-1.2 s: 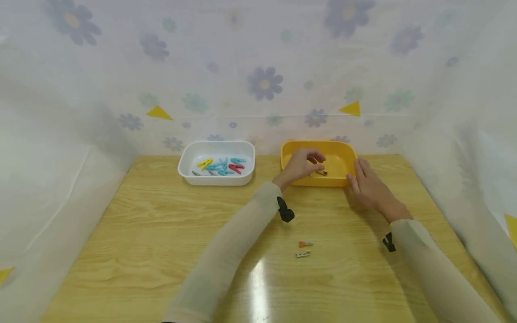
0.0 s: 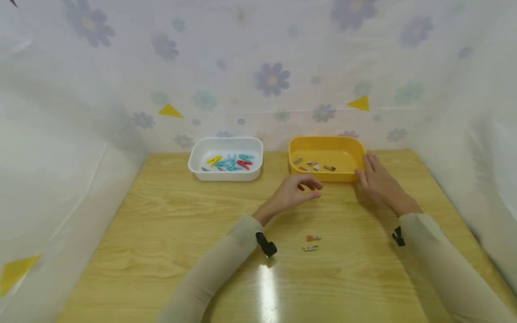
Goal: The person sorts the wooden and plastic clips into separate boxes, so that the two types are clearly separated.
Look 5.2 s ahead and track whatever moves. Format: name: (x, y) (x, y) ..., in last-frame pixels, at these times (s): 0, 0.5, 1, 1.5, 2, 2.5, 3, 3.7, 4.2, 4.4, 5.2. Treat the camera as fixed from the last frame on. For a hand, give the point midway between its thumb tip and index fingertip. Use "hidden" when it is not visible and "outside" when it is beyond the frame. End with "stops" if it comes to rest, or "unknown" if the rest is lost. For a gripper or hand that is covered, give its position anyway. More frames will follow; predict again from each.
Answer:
wooden clip with orange decoration: (313, 238) (313, 238) (313, 238) (313, 237) (313, 238) (312, 229) (309, 216) (305, 197) (312, 179) (314, 173) (328, 152)
left hand: (324, 192) (317, 210) (312, 226) (314, 235) (316, 237) (312, 230) (309, 216) (307, 198) (314, 180) (317, 175) (331, 154)

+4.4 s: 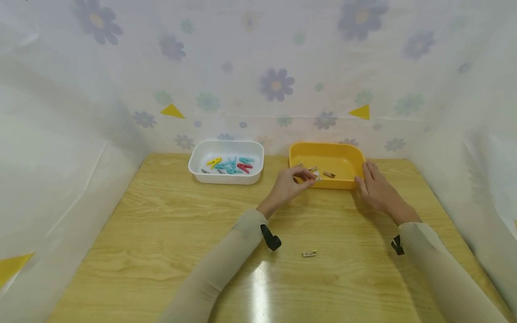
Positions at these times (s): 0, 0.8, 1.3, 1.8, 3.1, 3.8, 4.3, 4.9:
wooden clip with orange decoration: (315, 179) (330, 158) (333, 161) (334, 162) (329, 171) stops
left hand: (318, 181) (332, 160) (334, 161) (335, 162) (336, 161) (332, 173) (327, 194) (317, 219)

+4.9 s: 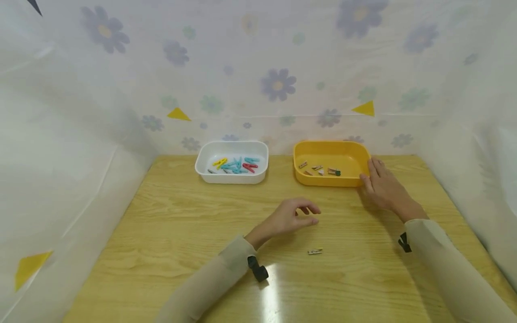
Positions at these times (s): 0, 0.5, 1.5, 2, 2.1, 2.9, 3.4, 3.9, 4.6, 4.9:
pale wooden clip with yellow tip: (315, 251) (315, 251) (315, 249) (315, 246) (314, 245) (310, 219) (310, 191) (316, 179) (319, 161) (322, 158)
left hand: (321, 218) (314, 234) (315, 249) (315, 247) (314, 246) (311, 221) (311, 193) (316, 179) (320, 163) (323, 158)

